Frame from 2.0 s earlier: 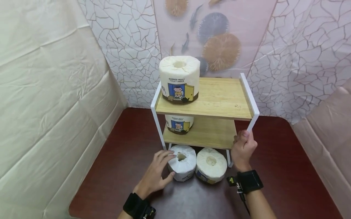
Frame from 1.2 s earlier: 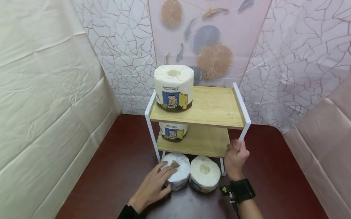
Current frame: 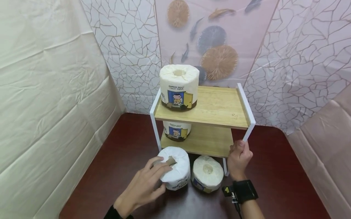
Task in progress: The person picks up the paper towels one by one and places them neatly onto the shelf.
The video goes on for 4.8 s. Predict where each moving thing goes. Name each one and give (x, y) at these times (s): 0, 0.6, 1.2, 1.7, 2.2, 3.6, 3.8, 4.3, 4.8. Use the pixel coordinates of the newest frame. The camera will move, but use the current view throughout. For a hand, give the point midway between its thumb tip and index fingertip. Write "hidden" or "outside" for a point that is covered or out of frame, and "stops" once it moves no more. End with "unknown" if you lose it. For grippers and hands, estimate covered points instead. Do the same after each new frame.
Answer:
white toilet paper roll with black cartoon: (175, 168) (179, 160) (188, 144) (202, 121) (212, 113) (231, 92) (232, 92) (232, 92) (229, 92)
left hand: (171, 175) (172, 167) (180, 153) (193, 132) (205, 119) (234, 89) (236, 88) (241, 93) (240, 92)

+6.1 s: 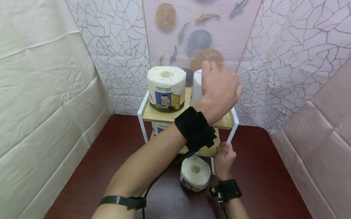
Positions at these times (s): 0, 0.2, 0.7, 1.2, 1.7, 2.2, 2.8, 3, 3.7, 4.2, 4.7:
left hand: (236, 91) (231, 91) (226, 88) (223, 93) (232, 89) (227, 85) (223, 89) (218, 89) (230, 89) (225, 87) (221, 92)

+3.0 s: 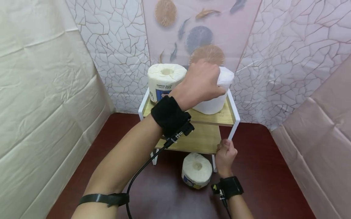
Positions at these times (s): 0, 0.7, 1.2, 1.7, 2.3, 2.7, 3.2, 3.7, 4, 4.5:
left hand: (219, 86) (231, 86) (227, 84) (223, 89) (236, 85) (233, 83) (228, 86) (235, 88) (233, 85) (227, 84)

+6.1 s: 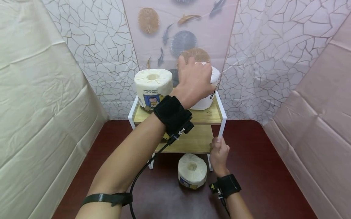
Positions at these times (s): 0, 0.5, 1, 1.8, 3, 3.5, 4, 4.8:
left hand: (210, 84) (209, 87) (217, 89) (207, 85) (204, 86) (203, 87) (204, 86) (205, 84)

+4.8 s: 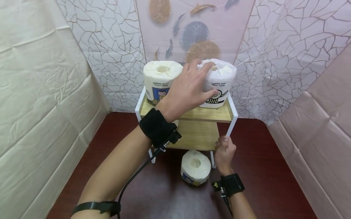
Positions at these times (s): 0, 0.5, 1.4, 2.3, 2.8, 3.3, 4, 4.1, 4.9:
white toilet paper roll with black cartoon: (216, 83) (215, 83) (209, 82) stops
left hand: (219, 79) (219, 82) (214, 82) (220, 89) (217, 102) (214, 112) (205, 136) (204, 139) (197, 153)

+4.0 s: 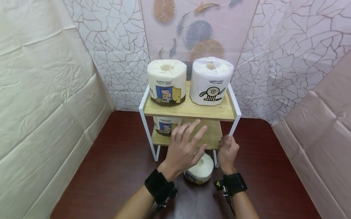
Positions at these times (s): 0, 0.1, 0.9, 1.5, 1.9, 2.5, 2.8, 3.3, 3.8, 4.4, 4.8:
cream toilet paper roll with colorful cartoon: (199, 167) (199, 167) (199, 167) (198, 166) (198, 166) (193, 169) (191, 170) (193, 159) (195, 144) (200, 134) (200, 133)
left hand: (209, 134) (207, 138) (200, 152) (195, 163) (195, 165) (190, 168) (187, 167) (186, 157) (188, 144) (197, 134) (197, 133)

